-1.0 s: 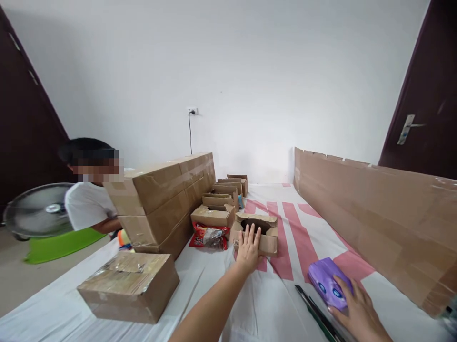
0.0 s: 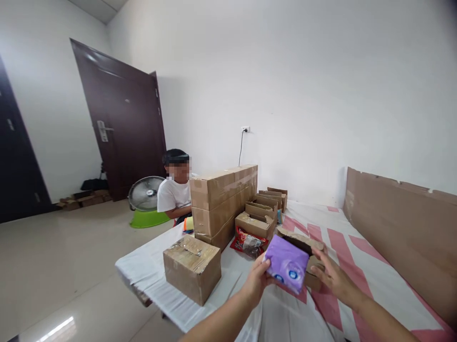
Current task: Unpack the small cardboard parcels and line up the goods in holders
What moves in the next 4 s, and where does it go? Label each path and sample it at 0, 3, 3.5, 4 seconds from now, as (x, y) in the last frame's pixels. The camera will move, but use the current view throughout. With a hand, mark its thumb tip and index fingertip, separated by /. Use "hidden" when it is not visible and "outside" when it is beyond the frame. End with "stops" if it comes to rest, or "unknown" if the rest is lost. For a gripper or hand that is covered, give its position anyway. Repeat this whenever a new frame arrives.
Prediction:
purple tissue pack: (286, 263) (237, 272) (243, 248) (247, 243)
left hand: (273, 260)/(277, 256) (238, 290)/(249, 269) (248, 268)/(251, 246) (235, 286)/(240, 269)

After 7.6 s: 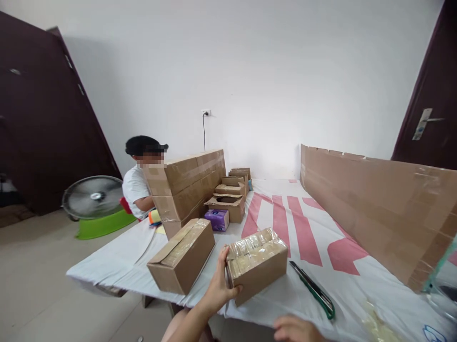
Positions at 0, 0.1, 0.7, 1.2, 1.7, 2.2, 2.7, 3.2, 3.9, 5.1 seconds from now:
small taped cardboard parcel: (256, 264) (261, 269) (257, 266) (257, 278) (259, 278) (260, 278) (260, 279) (256, 277) (258, 280) (259, 284)
green and black utility knife: (313, 289) (313, 289) (325, 280) (280, 263) (280, 265) (312, 263) (328, 264) (318, 259) (285, 254) (320, 306)
left hand: (237, 286)/(229, 247) (236, 292)/(232, 248) (245, 290)/(229, 250) (235, 303)/(233, 254) (236, 301)/(233, 258) (236, 300)/(232, 257) (237, 299)/(233, 260) (237, 276)/(244, 262) (238, 281)/(244, 265) (239, 290)/(242, 288)

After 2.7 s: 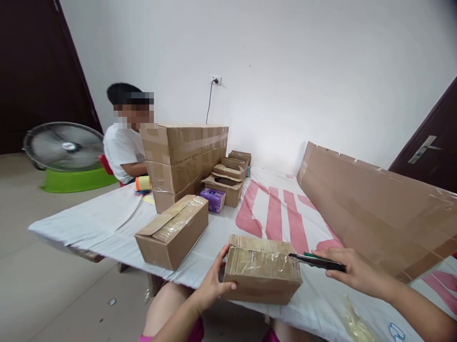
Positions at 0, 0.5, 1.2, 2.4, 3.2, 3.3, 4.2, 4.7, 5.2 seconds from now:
small taped cardboard parcel: (262, 270) (263, 269) (264, 272) (266, 276) (265, 276) (266, 276) (261, 270) (267, 277) (266, 281)
green and black utility knife: (318, 261) (312, 256) (286, 248) (315, 302) stops
left hand: (234, 285)/(229, 244) (239, 263)/(244, 249) (240, 268)/(244, 252) (239, 277)/(240, 274) (231, 280)/(239, 276) (223, 259)/(236, 276) (248, 260)/(253, 243) (246, 260)/(255, 245) (246, 267)/(255, 246)
right hand: (326, 270)/(311, 253) (323, 258)/(309, 246) (295, 249)/(278, 245) (295, 252)/(292, 250) (280, 251)/(272, 252) (280, 255)/(265, 254) (278, 256)/(275, 260) (289, 264)/(285, 250) (293, 274)/(283, 267)

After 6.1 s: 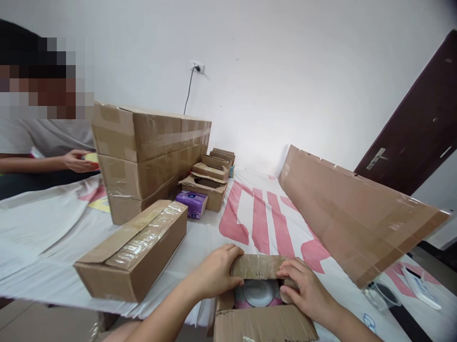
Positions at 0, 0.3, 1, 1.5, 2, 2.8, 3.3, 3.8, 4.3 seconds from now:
small taped cardboard parcel: (261, 300) (260, 298) (261, 298) (259, 296) (256, 286) (250, 275) (254, 281) stops
left hand: (240, 282)/(245, 259) (241, 279)/(245, 257) (244, 277)/(246, 256) (237, 269)/(242, 255) (235, 237)/(233, 231) (232, 301)/(248, 263) (235, 250)/(239, 244) (240, 259)/(243, 253) (239, 258)/(243, 256)
right hand: (286, 286)/(277, 279) (286, 285)/(277, 277) (282, 281)/(276, 271) (277, 262)/(270, 263) (277, 267)/(270, 253) (261, 272)/(258, 266) (281, 261)/(276, 256) (278, 258)/(273, 257) (290, 261)/(286, 256)

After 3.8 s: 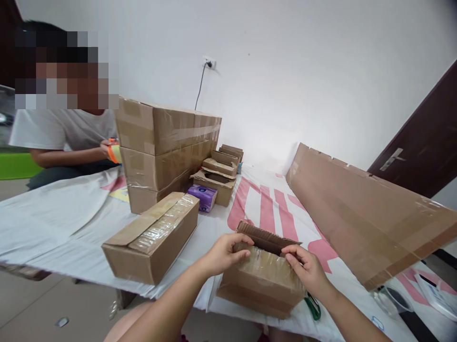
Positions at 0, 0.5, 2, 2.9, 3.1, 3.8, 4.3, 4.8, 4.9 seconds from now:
green and black utility knife: (313, 306) (313, 306) (309, 298) (305, 298) (305, 300) (312, 298) (322, 319) stops
right hand: (287, 253)/(282, 252) (299, 257)/(295, 253) (319, 310)/(306, 286) (313, 314)/(301, 293) (307, 312)/(298, 298) (308, 289)/(306, 280) (281, 271)/(276, 276) (275, 260)/(270, 263) (274, 259)/(271, 263)

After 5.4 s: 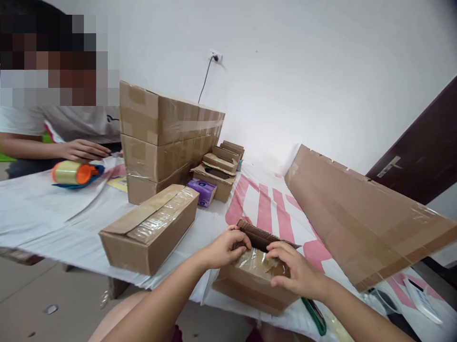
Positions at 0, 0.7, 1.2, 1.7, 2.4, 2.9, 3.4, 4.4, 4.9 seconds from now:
small taped cardboard parcel: (258, 272) (256, 270) (257, 268) (261, 263) (264, 265) (267, 269) (264, 263) (267, 256) (263, 209)
pink wet wipes pack: hidden hidden hidden hidden hidden (267, 264) (267, 264) (302, 227) (306, 235)
strip of clear packing tape: hidden (264, 258) (267, 251) (294, 239) (336, 316) hidden hidden hidden hidden
left hand: (244, 248)/(250, 252) (242, 248)/(247, 250) (242, 248)/(246, 250) (243, 250)/(247, 253) (249, 247)/(251, 245) (258, 276)/(258, 270) (252, 291)/(251, 263) (237, 258)/(240, 226) (248, 210)/(247, 188)
right hand: (271, 274)/(267, 262) (268, 254)/(267, 261) (272, 245)/(272, 251) (300, 231)/(298, 237) (339, 332)/(331, 323) (342, 310)/(341, 303) (279, 264)/(272, 262) (296, 236)/(303, 220) (295, 242)/(300, 226)

